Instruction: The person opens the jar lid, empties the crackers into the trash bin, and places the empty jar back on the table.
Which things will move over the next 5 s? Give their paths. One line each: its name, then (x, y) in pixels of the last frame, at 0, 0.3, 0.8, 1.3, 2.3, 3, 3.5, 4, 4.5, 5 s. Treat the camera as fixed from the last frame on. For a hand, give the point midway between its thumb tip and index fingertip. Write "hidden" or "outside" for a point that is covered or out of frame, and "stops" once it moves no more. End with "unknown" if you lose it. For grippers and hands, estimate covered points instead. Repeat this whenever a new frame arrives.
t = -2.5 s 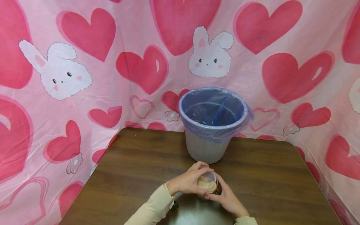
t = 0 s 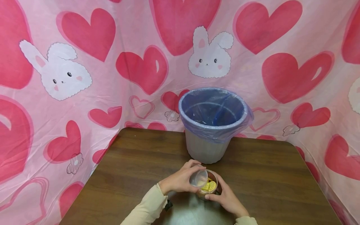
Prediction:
translucent round plastic lid: (198, 178) (196, 177) (194, 177) (191, 175) (187, 172) (183, 170) (179, 168) (177, 166) (173, 164) (167, 162)
left hand: (203, 182) (202, 181) (200, 181) (196, 178) (192, 175) (188, 172) (184, 170) (182, 168) (178, 165) (171, 162)

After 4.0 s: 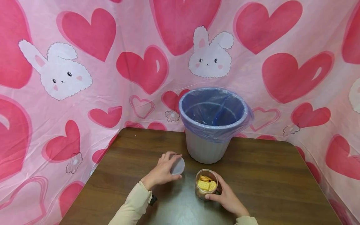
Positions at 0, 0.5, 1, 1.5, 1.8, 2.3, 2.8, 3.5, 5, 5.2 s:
translucent round plastic lid: (177, 166) (173, 164) (167, 162) (163, 162) (161, 161) (160, 162) (158, 163) (156, 164) (156, 168) (157, 168)
left hand: (182, 168) (178, 165) (171, 162) (168, 162) (165, 162) (164, 163) (163, 164) (160, 164) (162, 170) (162, 170)

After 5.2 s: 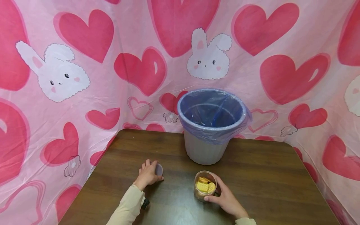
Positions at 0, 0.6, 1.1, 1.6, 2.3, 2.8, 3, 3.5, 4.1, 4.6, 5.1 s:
left hand: (161, 172) (161, 174) (161, 173) (160, 174) (160, 173) (161, 169) (163, 168) (164, 165) (164, 161) (166, 155) (168, 145)

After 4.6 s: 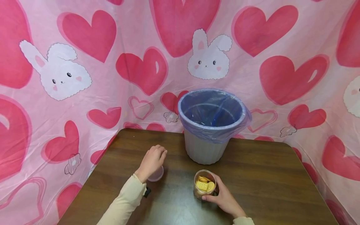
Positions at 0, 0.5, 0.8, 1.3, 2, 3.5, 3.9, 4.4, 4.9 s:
left hand: (166, 154) (168, 144) (169, 135) (175, 124) (183, 115) (193, 108) stops

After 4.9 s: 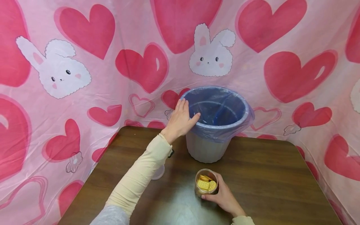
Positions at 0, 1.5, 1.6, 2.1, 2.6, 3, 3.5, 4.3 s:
clear jar of crackers: (206, 184) (209, 180) (210, 180) (214, 177) (219, 175) (221, 174) (224, 173) (233, 168)
right hand: (206, 186) (209, 181) (210, 180) (215, 178) (220, 174) (221, 175) (226, 173) (234, 168)

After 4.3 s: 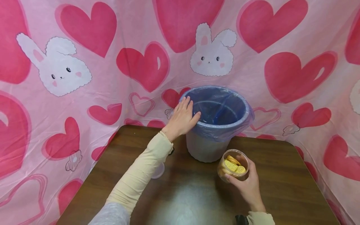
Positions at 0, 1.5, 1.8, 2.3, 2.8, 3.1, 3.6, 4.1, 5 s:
clear jar of crackers: (233, 167) (252, 151) (255, 147) (257, 141) (259, 134) (258, 131) (257, 125) (257, 120) (254, 114)
right hand: (234, 167) (254, 150) (256, 146) (258, 139) (259, 132) (258, 130) (257, 123) (259, 116) (255, 109)

